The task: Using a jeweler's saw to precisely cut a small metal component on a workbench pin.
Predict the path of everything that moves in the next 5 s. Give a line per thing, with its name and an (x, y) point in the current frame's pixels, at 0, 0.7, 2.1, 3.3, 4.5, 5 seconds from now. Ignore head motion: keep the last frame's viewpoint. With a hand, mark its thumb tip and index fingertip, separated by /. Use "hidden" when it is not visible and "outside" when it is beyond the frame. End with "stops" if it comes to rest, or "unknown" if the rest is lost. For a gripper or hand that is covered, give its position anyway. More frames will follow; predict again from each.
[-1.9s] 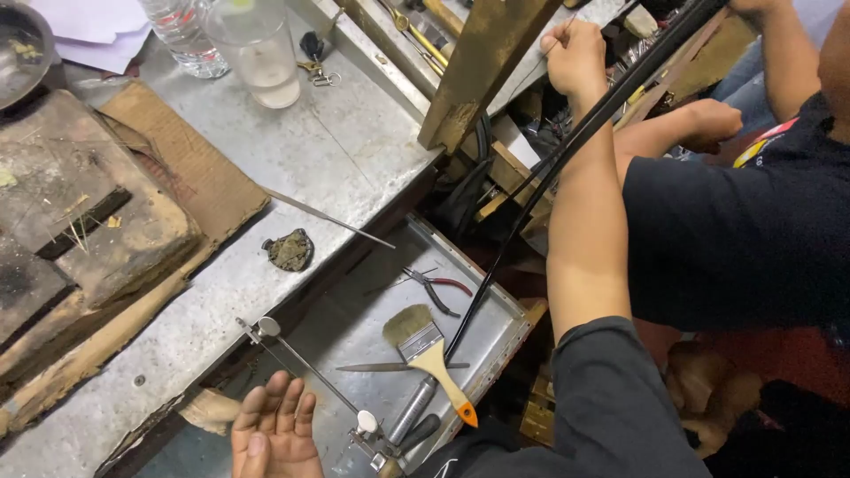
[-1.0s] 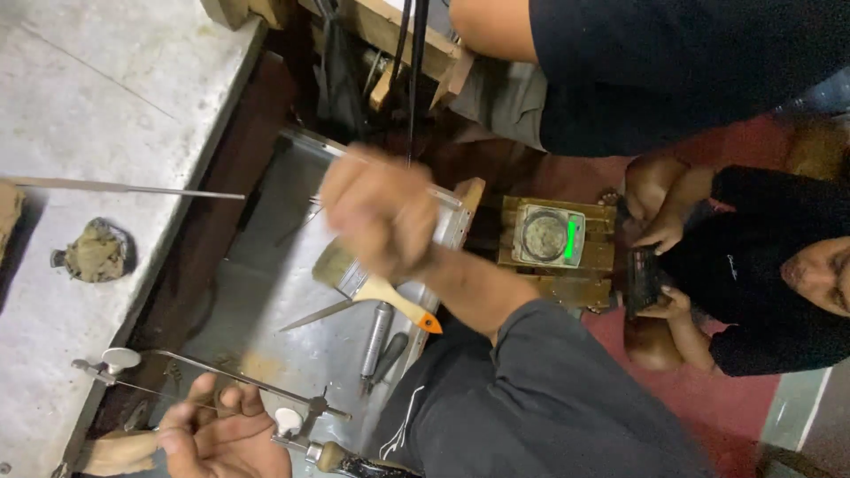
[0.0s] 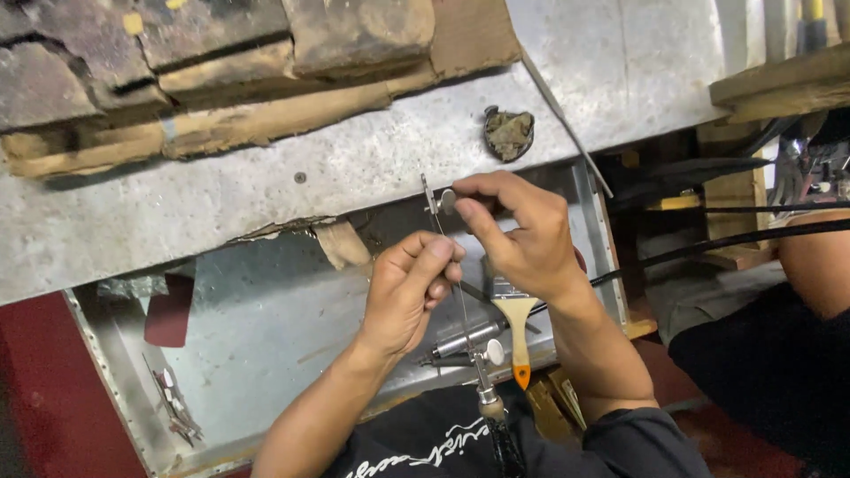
left hand: (443, 243)/(457, 252) (474, 335)/(478, 343) (474, 340)/(478, 348) (428, 222)/(445, 225) stops
right hand: (461, 194)/(455, 186) (503, 335)/(493, 336) (452, 208)/(445, 209) (454, 196)/(443, 182) (455, 200)/(444, 188) (453, 192)/(448, 238)

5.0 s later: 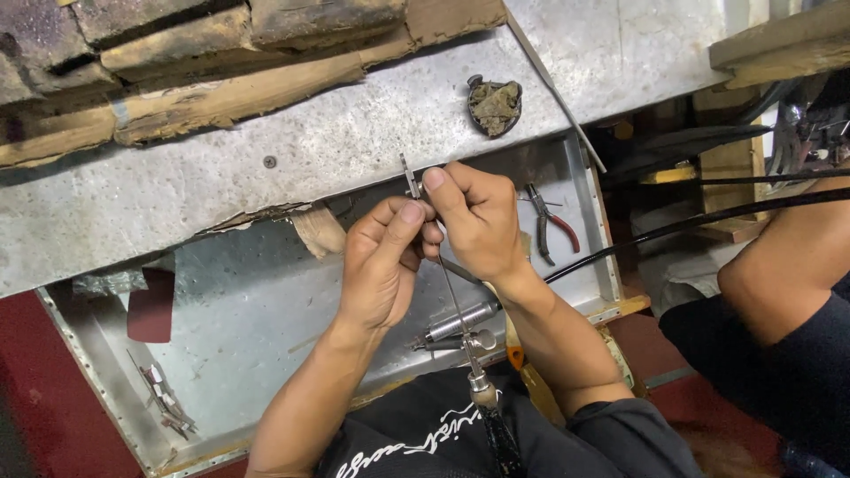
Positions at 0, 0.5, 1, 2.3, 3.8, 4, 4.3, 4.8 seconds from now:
jeweler's saw: (446, 281) (442, 270) (444, 281) outside hidden (424, 260) (438, 271) (440, 275)
left hand: (414, 205)/(428, 212) (438, 293)/(458, 292) (494, 393)/(491, 361) unknown
right hand: (437, 170)/(433, 219) (470, 173)/(468, 200) (438, 182)/(452, 171) (523, 396)/(583, 379) (454, 216)/(451, 186) (495, 273)/(496, 246) (505, 314)/(497, 301) (495, 319)/(485, 304)

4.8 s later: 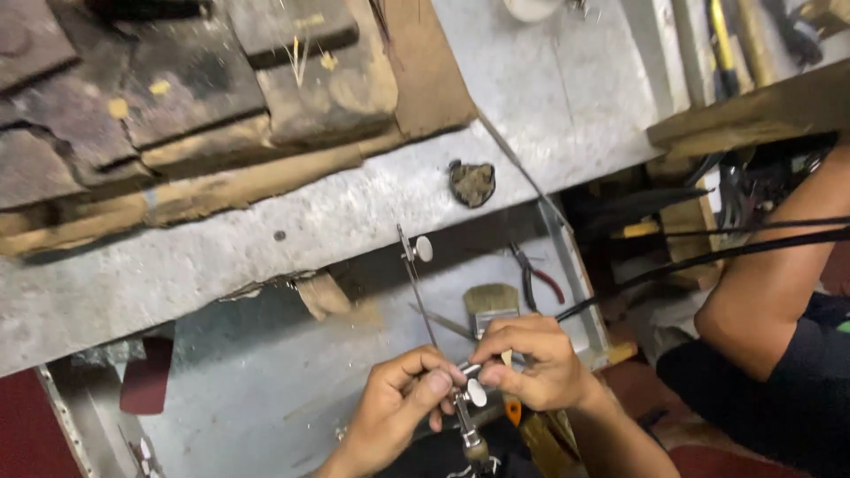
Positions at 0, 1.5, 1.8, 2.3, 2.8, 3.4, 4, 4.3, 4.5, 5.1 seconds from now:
jeweler's saw: (430, 332) (432, 331) (431, 325) (432, 328) (432, 325) (437, 335) (333, 421) (328, 409) (345, 395) (336, 379)
left hand: (447, 375)/(461, 380) (452, 383)/(456, 386) (455, 382)/(458, 383) (465, 402)/(462, 385) (464, 402)/(461, 386) (470, 390)/(468, 364) outside/(332, 357) outside/(330, 358) outside/(343, 350) outside/(346, 350)
right hand: (482, 372)/(473, 359) (476, 415)/(473, 376) (476, 401)/(470, 388) (476, 396)/(485, 407) (472, 392)/(485, 409) (493, 474)/(470, 456) outside outside outside (400, 477)/outside

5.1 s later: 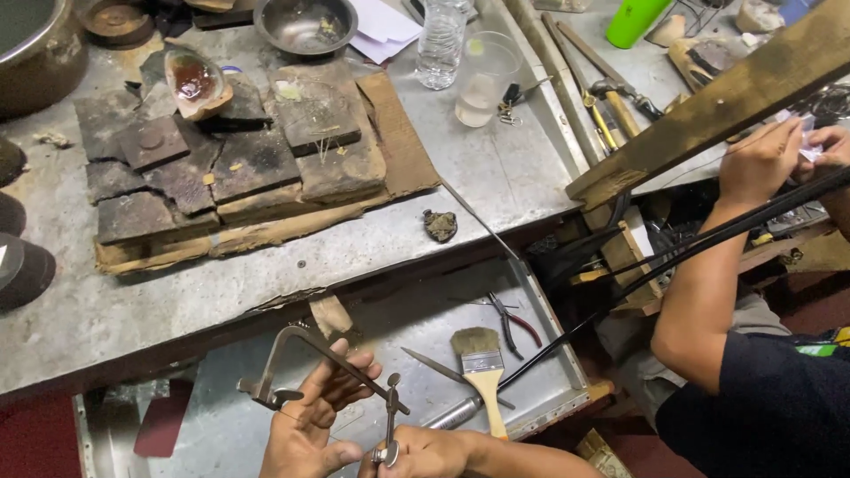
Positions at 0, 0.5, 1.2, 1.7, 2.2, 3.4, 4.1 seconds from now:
jeweler's saw: (332, 369) (366, 356) (481, 291) (499, 275) (451, 390) (338, 368) (463, 281)
small thin metal strip: hidden hidden hidden (339, 424) (334, 414) hidden (325, 363)
left hand: (355, 448)/(341, 342) (313, 428)/(335, 400) (298, 417)/(295, 448) (320, 440)/(318, 435) (329, 422)/(326, 419) (352, 414)/(353, 402) (328, 376)/(327, 360)
right hand: (385, 472)/outside (370, 458)/(346, 462) (432, 347)/(421, 352) (453, 341)/(439, 328) (472, 428)/(484, 412) (370, 382)/(362, 381) (394, 343)/(391, 338)

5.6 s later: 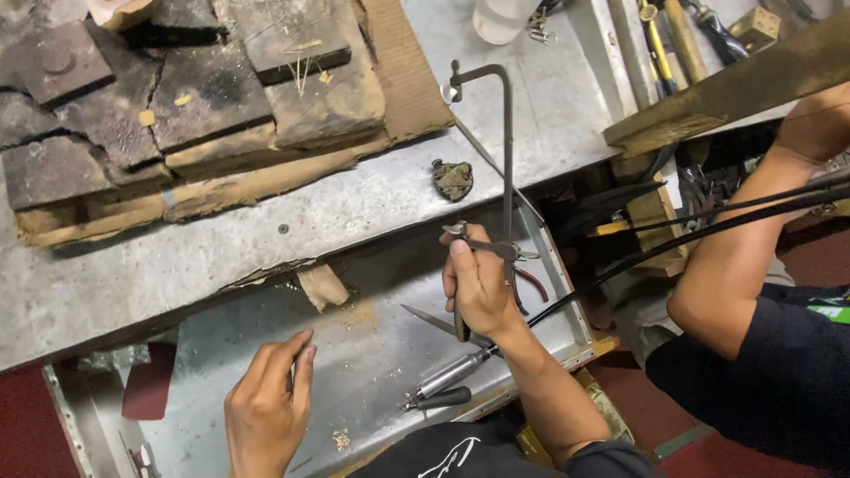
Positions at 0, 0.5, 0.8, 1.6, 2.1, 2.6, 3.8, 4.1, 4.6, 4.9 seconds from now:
jeweler's saw: (494, 166) (482, 168) (483, 171) (385, 308) (447, 279) (387, 298) (367, 294) (372, 292) stops
small thin metal strip: hidden hidden hidden (346, 358) (305, 331) (307, 311) (326, 308) stops
left hand: (310, 352)/(308, 335) (308, 354)/(307, 336) (312, 354)/(307, 351) (338, 367)/(338, 363) (301, 338)/(295, 334) (299, 323)/(299, 322) (324, 317)/(336, 315) stops
right hand: (460, 243)/(443, 244) (459, 244)/(443, 249) (458, 246)/(442, 253) (371, 346)/(390, 350) (399, 319)/(384, 327) (376, 317)/(374, 327) (356, 312)/(374, 325) (353, 307)/(370, 326) (355, 307)/(367, 328) (359, 307)/(374, 323)

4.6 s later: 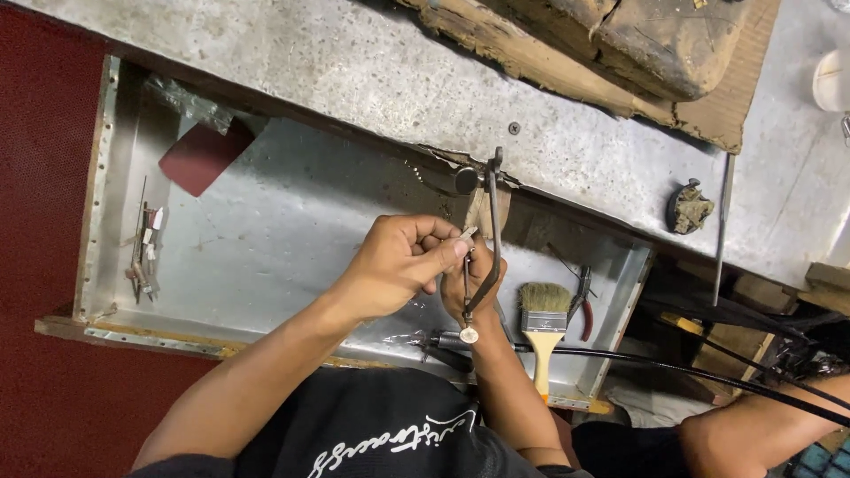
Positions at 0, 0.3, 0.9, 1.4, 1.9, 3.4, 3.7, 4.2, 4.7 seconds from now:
jeweler's saw: (489, 242) (486, 243) (480, 255) (479, 261) (479, 265) (476, 245) (477, 252) (488, 231) (479, 228)
left hand: (464, 243)/(468, 249) (464, 241)/(465, 247) (462, 240)/(464, 246) (463, 241)/(463, 247) (461, 239)/(459, 245) (437, 249)/(449, 249) (436, 244)/(447, 230) (431, 239)/(450, 229) (429, 242)/(446, 233)
right hand: (465, 243)/(456, 266) (466, 244)/(461, 264) (465, 265)/(459, 274) (465, 274)/(461, 289) (465, 268)/(464, 289) (460, 261)/(454, 262) (458, 264)/(455, 281) (459, 255)/(450, 259) (460, 246)/(459, 256)

